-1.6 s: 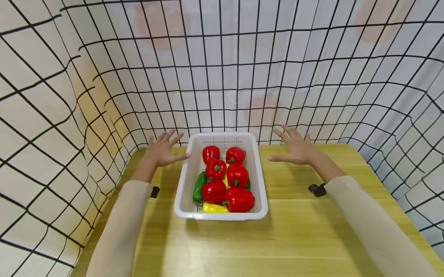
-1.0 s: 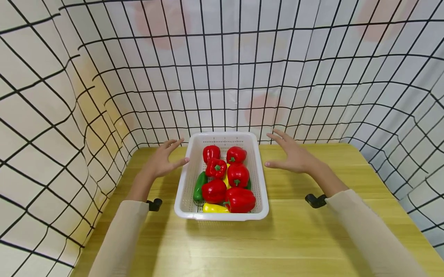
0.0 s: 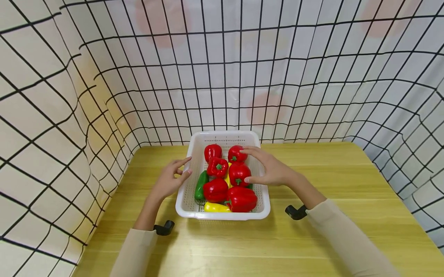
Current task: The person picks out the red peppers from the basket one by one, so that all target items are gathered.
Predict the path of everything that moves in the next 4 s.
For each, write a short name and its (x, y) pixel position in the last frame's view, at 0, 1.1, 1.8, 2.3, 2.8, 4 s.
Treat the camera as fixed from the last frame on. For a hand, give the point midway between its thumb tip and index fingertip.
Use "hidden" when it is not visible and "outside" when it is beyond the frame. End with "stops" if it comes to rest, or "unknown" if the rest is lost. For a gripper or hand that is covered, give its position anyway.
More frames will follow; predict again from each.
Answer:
red bell pepper: (239, 175) (239, 176) (235, 173) (235, 170) (241, 162) (282, 151)
right hand: (244, 166) (238, 178) (235, 173) (235, 168) (245, 160) (288, 146)

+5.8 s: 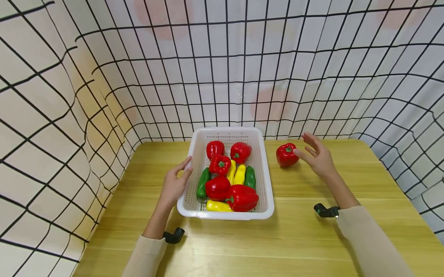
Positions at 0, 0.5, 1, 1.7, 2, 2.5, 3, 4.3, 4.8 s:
red bell pepper: (243, 198) (243, 198) (243, 198) (243, 198) (243, 198) (241, 197) (238, 196) (247, 173) (272, 164)
right hand: (302, 141) (287, 147) (265, 162) (238, 178) (231, 183) (232, 194) (234, 194) (251, 172) (276, 165)

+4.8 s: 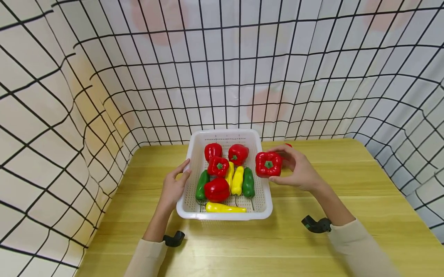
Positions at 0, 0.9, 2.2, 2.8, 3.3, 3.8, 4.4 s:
red bell pepper: (268, 164) (313, 153) (307, 156) stops
right hand: (272, 165) (316, 152) (313, 152) (315, 151) (318, 143) (298, 142) (261, 152)

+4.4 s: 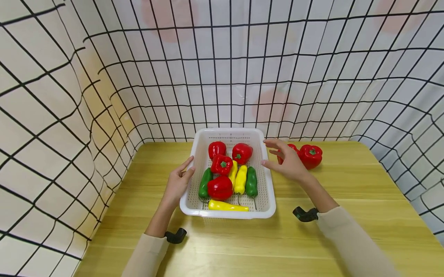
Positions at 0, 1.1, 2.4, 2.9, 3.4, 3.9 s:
red bell pepper: (220, 188) (220, 188) (222, 189) (223, 189) (226, 185) (229, 176)
right hand: (266, 152) (224, 178) (226, 190) (226, 189) (227, 185) (228, 175)

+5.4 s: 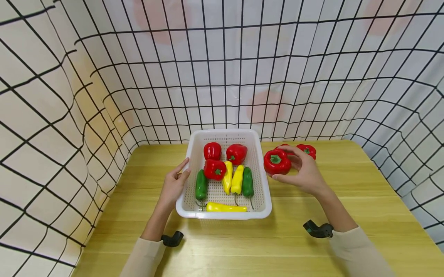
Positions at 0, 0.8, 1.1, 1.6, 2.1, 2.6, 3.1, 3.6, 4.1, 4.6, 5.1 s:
red bell pepper: (277, 162) (290, 170) (288, 172) (287, 173) (286, 172) (282, 175) stops
right hand: (278, 161) (291, 169) (290, 171) (290, 173) (291, 172) (294, 163) (280, 153) (256, 148) (235, 145) (220, 150) (214, 159)

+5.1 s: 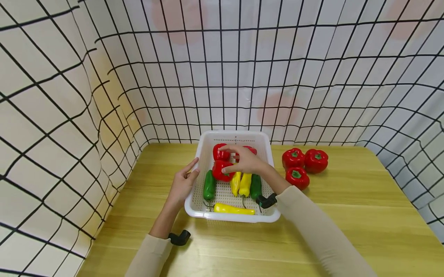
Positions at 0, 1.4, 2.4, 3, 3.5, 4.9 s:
red bell pepper: (223, 171) (221, 170) (228, 162) (250, 158) (276, 156) (323, 170)
right hand: (224, 160) (225, 169) (230, 160) (251, 154) (279, 151) (327, 166)

